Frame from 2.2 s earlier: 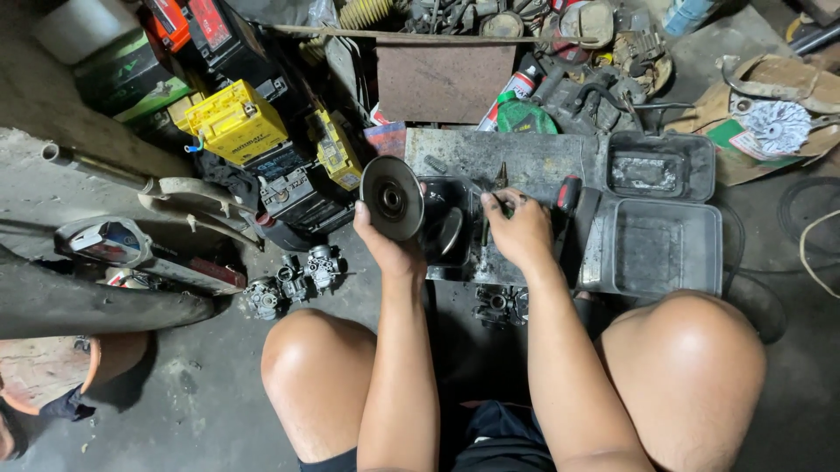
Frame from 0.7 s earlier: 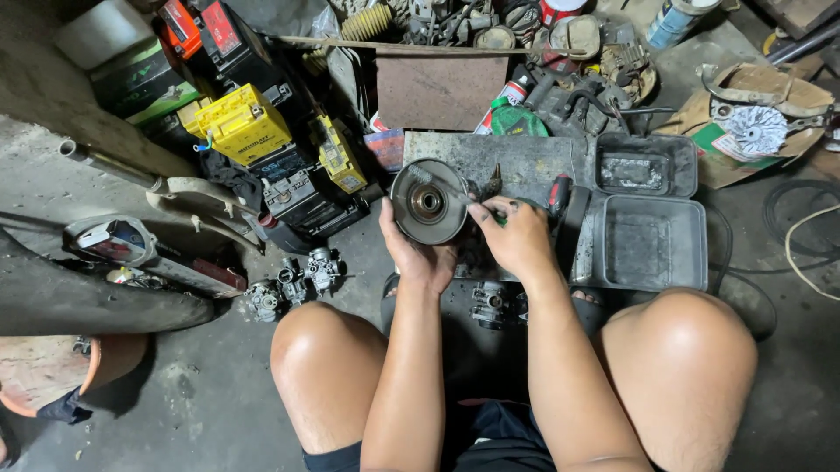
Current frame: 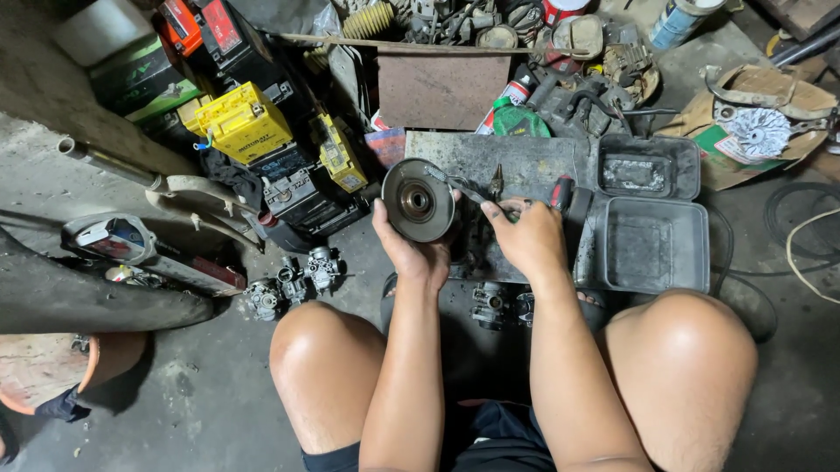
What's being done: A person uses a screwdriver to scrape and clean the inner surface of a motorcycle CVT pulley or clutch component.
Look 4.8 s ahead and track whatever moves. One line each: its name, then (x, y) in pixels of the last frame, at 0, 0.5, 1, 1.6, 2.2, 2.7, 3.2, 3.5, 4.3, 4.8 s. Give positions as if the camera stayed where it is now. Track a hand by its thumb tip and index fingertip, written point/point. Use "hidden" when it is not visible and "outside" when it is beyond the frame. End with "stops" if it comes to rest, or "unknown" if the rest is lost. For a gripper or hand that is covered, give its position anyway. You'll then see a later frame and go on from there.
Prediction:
round metal CVT pulley with shaft: (417, 201) (426, 200) (401, 202) (403, 201) (399, 202) (401, 200) (395, 202) (402, 200) (382, 204) (395, 201)
small green-handled cleaning brush: (472, 195) (463, 195) (465, 202) (466, 204) (468, 206) (456, 200) (460, 200) (454, 198) (474, 199) (478, 213)
left hand: (370, 196)/(405, 177) (377, 199)/(413, 180) (361, 208)/(389, 183) (363, 209)/(392, 185) (361, 215)/(387, 184) (361, 217)/(380, 183) (359, 224)/(376, 182) (362, 219)/(385, 177) (344, 226)/(363, 186) (397, 203)/(396, 194)
right hand: (489, 207)/(499, 212) (476, 201)/(485, 207) (483, 214)/(486, 222) (482, 218)/(490, 225) (487, 214)/(490, 221) (472, 211)/(473, 221) (483, 213)/(483, 222) (472, 209)/(474, 216) (489, 210)/(491, 217) (489, 222)/(492, 224)

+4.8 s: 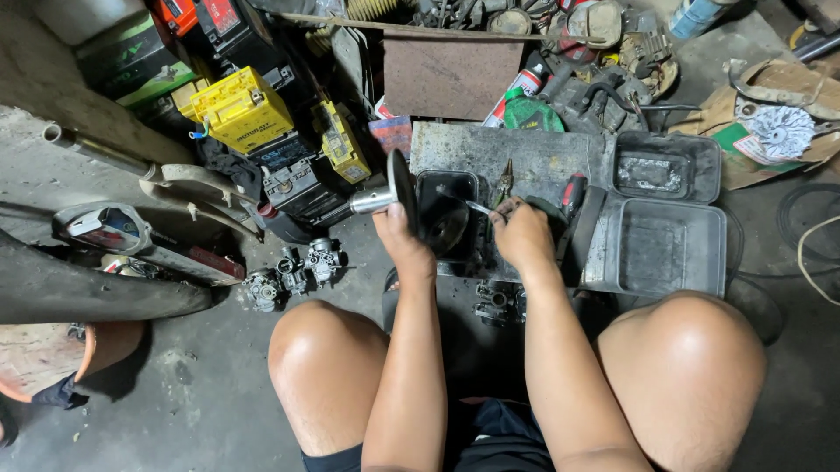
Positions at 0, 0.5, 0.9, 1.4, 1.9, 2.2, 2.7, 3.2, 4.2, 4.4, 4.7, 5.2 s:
round metal CVT pulley with shaft: (398, 195) (405, 193) (391, 197) (389, 198) stops
small green-handled cleaning brush: (482, 208) (481, 206) (470, 193) (462, 210) (440, 234) (455, 218) (451, 221) (447, 231) (463, 202) (461, 213) (450, 228) (460, 213)
left hand: (400, 197)/(399, 189) (409, 199)/(402, 187) (343, 210)/(371, 179) (341, 211)/(368, 176) (342, 215)/(363, 181) stops
right hand: (493, 218)/(496, 219) (493, 215)/(497, 218) (485, 200)/(489, 208) (480, 216)/(479, 222) (461, 238)/(460, 248) (477, 224)/(476, 240) (471, 228)/(472, 244) (466, 233)/(466, 253) (484, 209)/(482, 212) (483, 219)/(481, 221) (477, 232)/(472, 238) (479, 220)/(480, 224)

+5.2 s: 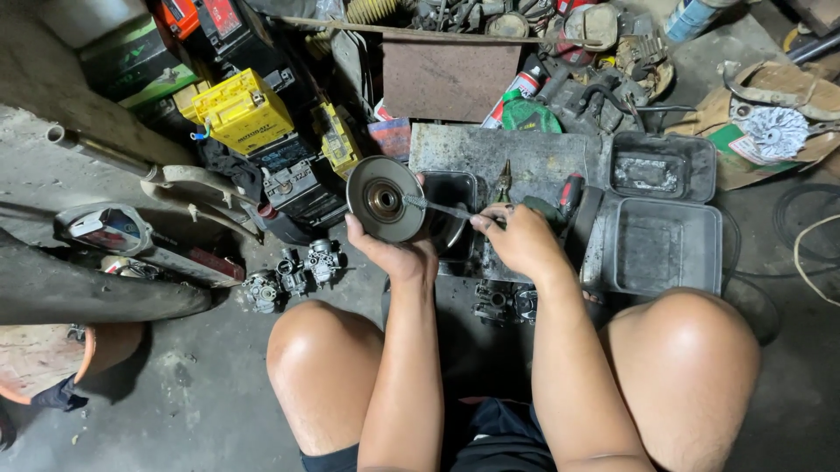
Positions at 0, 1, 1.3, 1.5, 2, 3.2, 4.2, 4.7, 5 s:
round metal CVT pulley with shaft: (385, 199) (390, 197) (390, 198) (400, 197) (403, 197) (391, 196) stops
left hand: (343, 216)/(363, 183) (349, 211)/(368, 181) (346, 217)/(365, 186) (353, 212)/(380, 174) (357, 211)/(385, 173) (344, 217)/(367, 176) stops

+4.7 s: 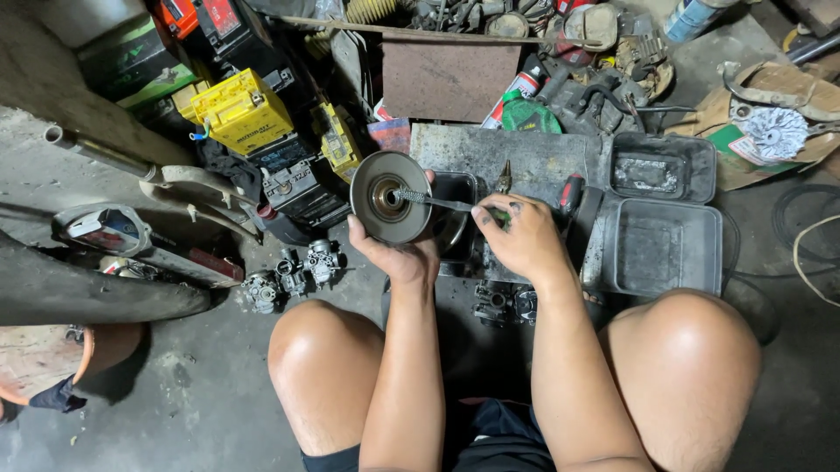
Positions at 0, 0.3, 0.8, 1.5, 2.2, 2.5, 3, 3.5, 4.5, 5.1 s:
round metal CVT pulley with shaft: (391, 198) (391, 198) (390, 197) (395, 197) (400, 196) (397, 197) (393, 197) (391, 197) (408, 193) (428, 198)
small green-handled cleaning brush: (457, 206) (456, 209) (457, 209) (448, 213) (451, 207) (454, 203) (455, 212) (455, 202) (489, 202) (500, 198)
left hand: (344, 218)/(366, 176) (342, 217)/(364, 176) (343, 215)/(364, 173) (346, 218)/(368, 175) (350, 216)/(372, 173) (348, 217)/(369, 174) (343, 220)/(365, 175) (342, 221)/(364, 175) (416, 208)/(399, 190) (456, 222)/(415, 188)
right hand: (481, 211)/(480, 213) (484, 213)/(478, 218) (485, 215)/(480, 219) (475, 220)/(473, 222) (476, 213)/(471, 215) (481, 211)/(477, 214) (483, 218)/(479, 225) (486, 214)/(480, 222) (496, 215)/(504, 209) (509, 239)/(509, 202)

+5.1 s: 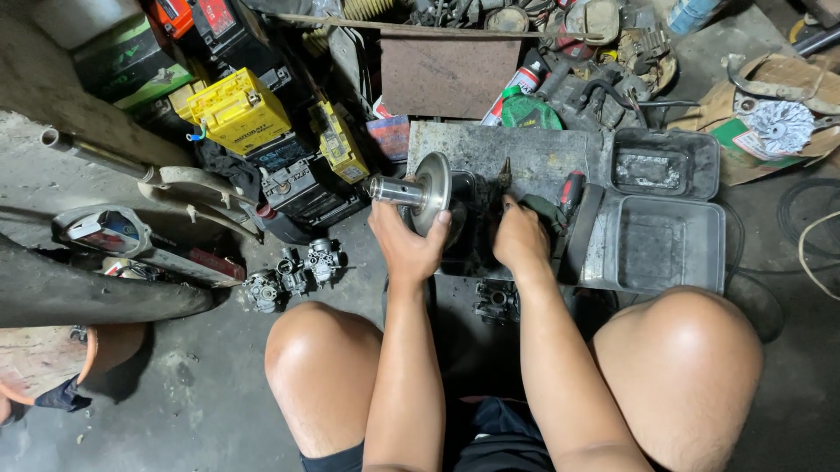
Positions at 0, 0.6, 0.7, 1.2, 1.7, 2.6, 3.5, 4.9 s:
round metal CVT pulley with shaft: (425, 197) (392, 194) (388, 194) (375, 198) (374, 197) (385, 198) (393, 197) (428, 200)
small green-handled cleaning brush: (499, 195) (476, 191) (463, 204) (449, 213) (444, 220) (457, 203) (463, 198) (501, 198)
left hand: (453, 220)/(412, 187) (356, 214)/(370, 177) (344, 215)/(373, 169) (329, 223)/(351, 173) (331, 223)/(349, 176) (341, 221)/(362, 174) (345, 214)/(372, 171) (455, 233)/(414, 185)
right hand: (509, 236)/(508, 199) (486, 195)/(491, 205) (478, 205)/(478, 219) (465, 218)/(476, 232) (458, 220)/(469, 240) (468, 205)/(479, 220) (481, 206)/(481, 211) (511, 229)/(508, 212)

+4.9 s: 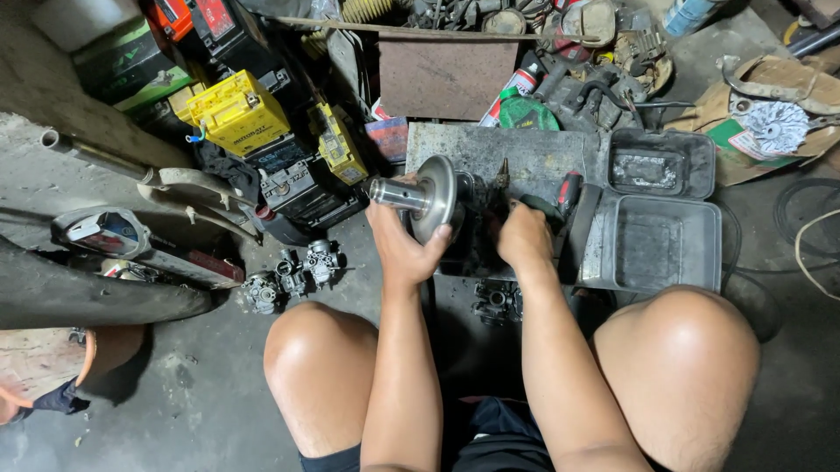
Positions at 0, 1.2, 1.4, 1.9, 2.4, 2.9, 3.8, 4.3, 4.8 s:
round metal CVT pulley with shaft: (428, 201) (387, 197) (378, 198) (372, 199) (372, 198) (374, 197) (384, 197) (378, 198) (394, 196)
small green-handled cleaning brush: (500, 199) (454, 198) (452, 218) (448, 217) (448, 214) (444, 228) (455, 198) (445, 230) (459, 198)
left hand: (455, 234)/(413, 186) (341, 215)/(368, 167) (334, 221)/(351, 171) (329, 225)/(346, 173) (338, 226)/(346, 178) (333, 222)/(352, 175) (350, 221)/(362, 178) (342, 224)/(359, 180) (357, 213)/(374, 178)
right hand: (511, 230)/(507, 213) (472, 207)/(471, 209) (471, 223)/(471, 230) (468, 223)/(469, 237) (464, 219)/(467, 231) (465, 233)/(468, 246) (471, 208)/(473, 211) (461, 233)/(460, 247) (475, 208)/(480, 210)

